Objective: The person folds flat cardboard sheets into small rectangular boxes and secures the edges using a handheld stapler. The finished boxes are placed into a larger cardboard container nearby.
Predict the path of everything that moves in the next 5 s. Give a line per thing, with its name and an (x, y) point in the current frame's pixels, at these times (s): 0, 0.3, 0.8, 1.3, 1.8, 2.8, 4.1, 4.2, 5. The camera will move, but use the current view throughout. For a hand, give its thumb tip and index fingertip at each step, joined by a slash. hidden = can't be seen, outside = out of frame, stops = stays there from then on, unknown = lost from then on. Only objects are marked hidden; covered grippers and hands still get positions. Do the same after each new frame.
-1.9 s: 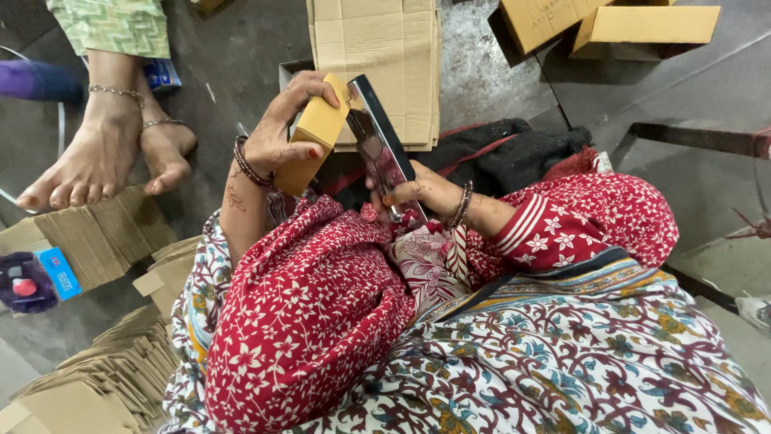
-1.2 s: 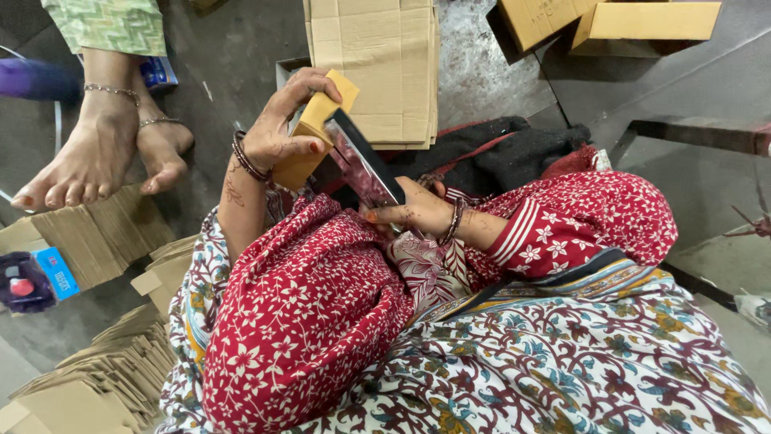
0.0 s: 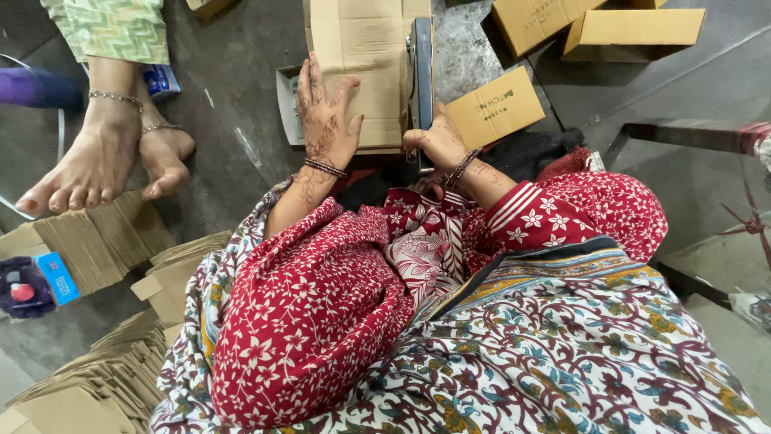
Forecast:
metal plier stapler: (420, 84) (421, 82) (427, 80) (420, 85) (407, 78) (380, 63) (387, 85) (394, 93) (389, 125)
yellow-brown cardboard box: (358, 70) (361, 66) (357, 67) (334, 63) (386, 109) (412, 159) (296, 114) (287, 111) (312, 128)
left hand: (365, 109)/(358, 71) (342, 91)/(316, 41) (352, 100)/(304, 38) (285, 84)/(281, 51) (334, 110)/(326, 62) (397, 100)/(398, 78) (246, 99)/(273, 51) (264, 115)/(275, 55) (325, 153)/(324, 93)
right hand: (401, 133)/(407, 104) (403, 131)/(409, 105) (410, 131)/(409, 112) (393, 87)/(407, 50) (445, 73)/(448, 28) (405, 116)/(417, 91) (397, 126)/(416, 74) (416, 125)/(393, 108) (416, 179)/(378, 161)

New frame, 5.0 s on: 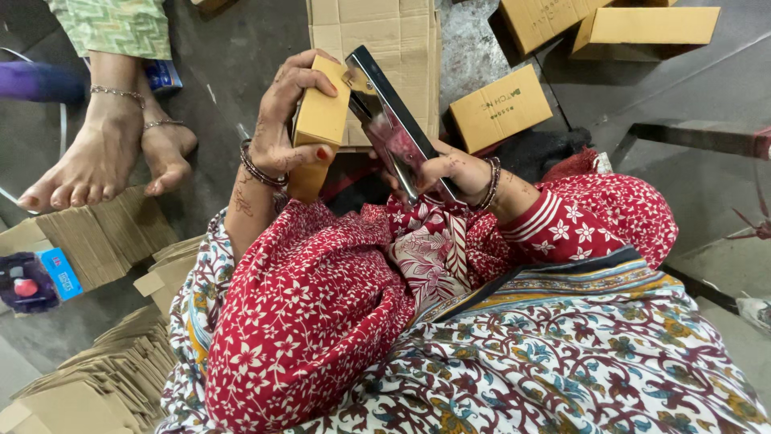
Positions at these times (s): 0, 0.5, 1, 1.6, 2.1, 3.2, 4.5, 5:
metal plier stapler: (395, 124) (387, 139) (367, 166) (413, 105) (382, 53) (382, 53) (401, 78) (417, 94)
yellow-brown cardboard box: (317, 127) (317, 128) (313, 131) (314, 43) (394, 117) (400, 135) (347, 122) (308, 116)
left hand: (329, 153)/(329, 91) (328, 154)/(333, 95) (322, 156)/(331, 98) (275, 127)/(165, 12) (367, 122)/(367, 56) (376, 114)/(372, 73) (279, 73)/(344, 55) (277, 114)/(297, 63)
right hand: (421, 179)/(383, 161) (397, 204)/(365, 184) (376, 224)/(381, 221) (417, 72)/(413, 50) (443, 91)/(436, 78) (416, 111)/(428, 85) (405, 127)/(425, 53) (444, 125)/(398, 122)

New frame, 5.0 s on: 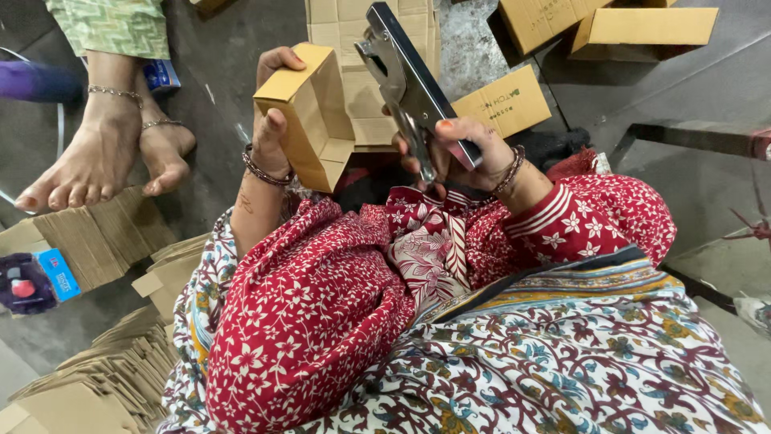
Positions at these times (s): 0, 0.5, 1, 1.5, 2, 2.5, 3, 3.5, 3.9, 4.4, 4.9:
metal plier stapler: (416, 94) (397, 117) (386, 139) (375, 165) (362, 169) (402, 152) (432, 74) (422, 78) (427, 74) (426, 50) hidden
yellow-brown cardboard box: (306, 117) (314, 119) (314, 123) (313, 131) (318, 130) (392, 53) (547, 44) stops
yellow-brown cardboard box: (365, 66) (365, 66) (365, 66) (365, 66) (365, 66) (365, 66) (365, 66) (363, 72) (371, 74) (297, 50) (416, 86)
left hand: (275, 114)/(295, 64) (305, 138)/(315, 82) (318, 159)/(329, 98) (317, 148)/(331, 98) (318, 155)/(334, 108) (295, 60)/outside (368, 109)/(344, 50) (369, 115)/(362, 80) (355, 95)/(299, 38) (250, 72)/(243, 35) (342, 107)/(344, 75)
right hand: (442, 126)/(396, 123) (421, 163)/(384, 155) (401, 197)/(383, 183) (411, 222)/(363, 195) (372, 226)/(371, 221) (396, 175)/(377, 151) (410, 125)/(420, 81) (405, 125)/(413, 84) (408, 121)/(424, 78) (412, 107)/(443, 36) (459, 45)/outside

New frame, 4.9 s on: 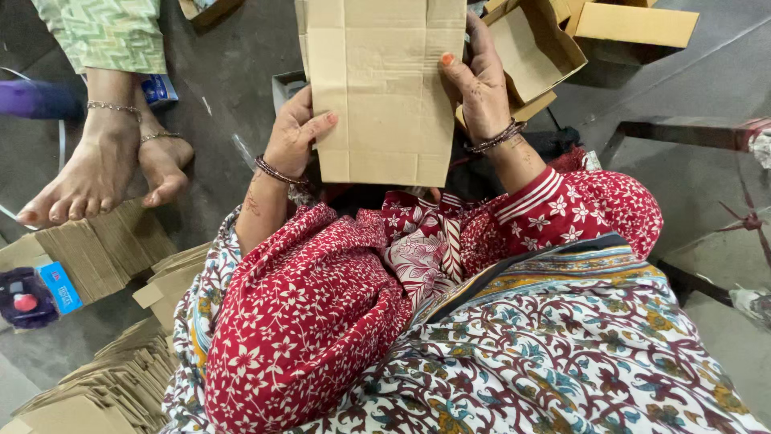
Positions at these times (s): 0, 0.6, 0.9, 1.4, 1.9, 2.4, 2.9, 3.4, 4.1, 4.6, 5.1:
metal plier stapler: hidden hidden hidden (370, 67) (370, 67) (383, 85) (391, 118) (383, 124) (377, 146) (365, 165) (361, 163)
yellow-brown cardboard box: (383, 84) (406, 124) (413, 146) (423, 166) (411, 168) (333, 126) (288, 105) (306, 110) (326, 118) (307, 128) (301, 129)
left hand: (335, 114)/(336, 83) (350, 64)/(361, 47) (367, 55)/(363, 29) (386, 91)/(401, 75) (377, 100)/(411, 98) (265, 80)/(297, 46) (279, 126)/(278, 66) (314, 140)/(303, 80) (334, 161)/(330, 105) (307, 146)/(314, 97) (316, 158)/(316, 105)
right hand: (446, 50)/outside (456, 62)/(448, 31) (462, 48)/(438, 48) (417, 84)/(427, 68) (413, 100)/(409, 82) (396, 135)/(410, 65) (419, 164)/(373, 148) (407, 173)/(374, 161) (384, 199)/(371, 188) (397, 227)/(358, 201) (378, 219)/(381, 215)

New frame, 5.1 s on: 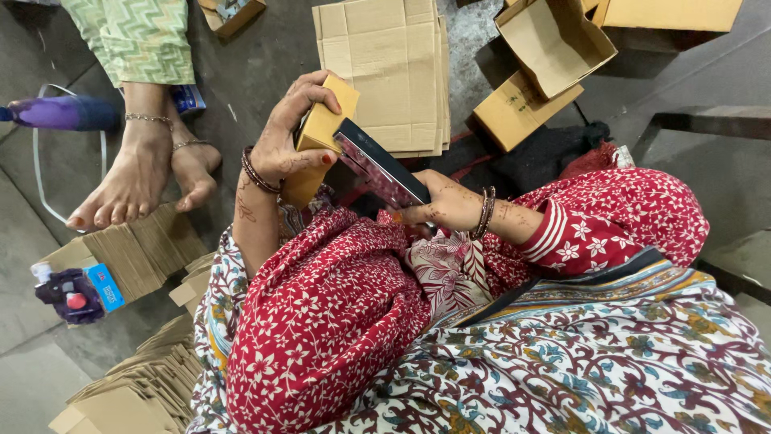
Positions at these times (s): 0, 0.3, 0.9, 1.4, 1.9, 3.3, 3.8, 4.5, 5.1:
metal plier stapler: (379, 166) (377, 167) (416, 90) (385, 72) (385, 72) (385, 72) (406, 87) (399, 137) (402, 143)
yellow-brown cardboard box: (318, 139) (316, 138) (332, 87) (409, 117) (417, 148) (393, 177) (311, 163) (284, 154) (308, 152)
left hand: (335, 163)/(335, 110) (332, 163)/(334, 105) (293, 154)/(209, 29) (367, 139)/(364, 75) (384, 127)/(403, 96) (376, 102)/(422, 106) (288, 84)/(329, 59) (300, 146)/(316, 91) (341, 163)/(343, 108)
right hand: (398, 221)/(401, 217) (395, 221)/(397, 215) (409, 100)/(415, 64) (443, 85)/(444, 82) (446, 88)/(427, 89) (416, 110)/(420, 95) (413, 130)/(425, 55) (434, 172)/(398, 166) (423, 199)/(406, 189)

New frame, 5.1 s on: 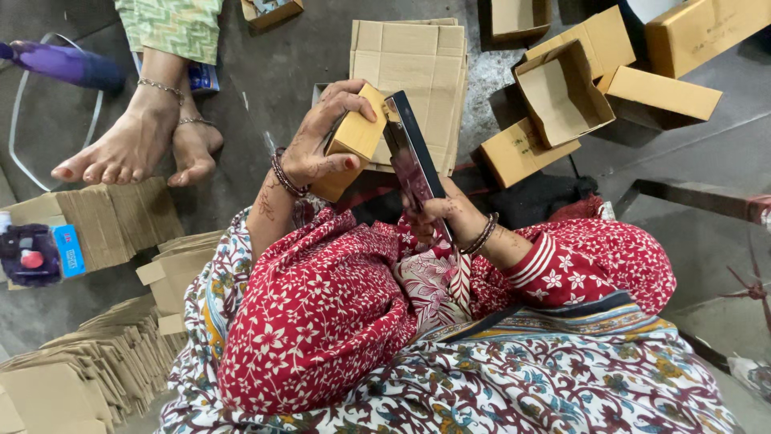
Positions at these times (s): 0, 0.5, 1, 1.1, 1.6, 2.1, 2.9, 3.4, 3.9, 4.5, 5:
metal plier stapler: (416, 159) (403, 185) (398, 181) (404, 182) (434, 144) (456, 113) (465, 105) hidden hidden (417, 92) (417, 92)
yellow-brown cardboard box: (349, 141) (345, 148) (347, 147) (345, 135) (520, 90) stops
creased cardboard box blank: (407, 87) (407, 87) (407, 87) (407, 87) (407, 87) (402, 95) (397, 88) (405, 91) (435, 149) (443, 163) (447, 178)
left hand: (359, 165)/(369, 115) (355, 157)/(369, 117) (361, 156)/(374, 117) (366, 136)/(366, 95) (395, 111)/(379, 59) (397, 134)/(388, 78) (364, 90)/(363, 57) (356, 94)/(361, 80) (383, 113)/(392, 83) (413, 116)/(413, 81) (431, 134)/(453, 106)
right hand: (425, 215)/(409, 204) (425, 244)/(384, 214) (394, 232)/(389, 227) (402, 225)/(384, 203) (417, 179)/(403, 167) (428, 147)/(431, 125) (434, 137)/(447, 108) (489, 77)/(465, 59) (479, 110)/(486, 76) (437, 140)/(468, 96) (462, 117)/(462, 109)

